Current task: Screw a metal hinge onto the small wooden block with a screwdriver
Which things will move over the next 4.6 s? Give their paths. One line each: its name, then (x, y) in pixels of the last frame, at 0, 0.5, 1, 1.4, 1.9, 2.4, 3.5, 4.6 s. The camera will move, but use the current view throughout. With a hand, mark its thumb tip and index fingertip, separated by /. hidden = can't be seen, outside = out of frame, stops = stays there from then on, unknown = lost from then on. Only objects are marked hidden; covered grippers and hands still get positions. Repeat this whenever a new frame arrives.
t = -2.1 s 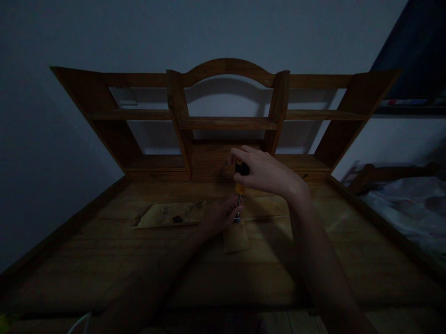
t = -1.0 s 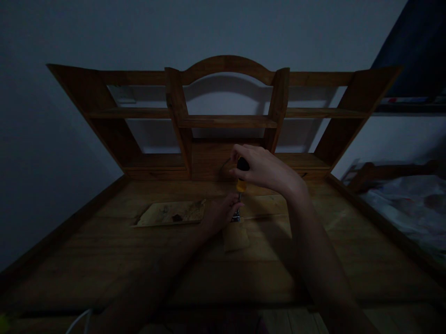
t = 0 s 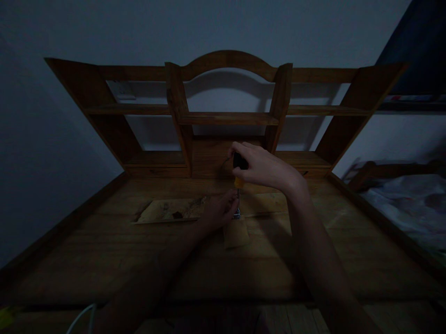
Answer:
left hand: (237, 202)/(239, 198) (238, 211)/(238, 209) stops

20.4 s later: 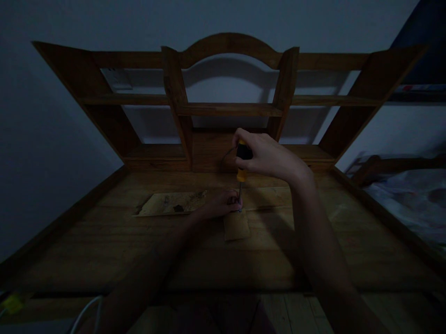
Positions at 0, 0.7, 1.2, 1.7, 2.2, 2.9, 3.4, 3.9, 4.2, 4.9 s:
right hand: (238, 160)/(235, 150) (232, 158)/(235, 152) (236, 156)/(234, 152) (238, 158)/(234, 150) (239, 160)/(234, 150) (239, 155)/(236, 149) (233, 153)/(236, 148) (235, 155)/(236, 150) (239, 158)/(234, 151) (238, 157)/(235, 149)

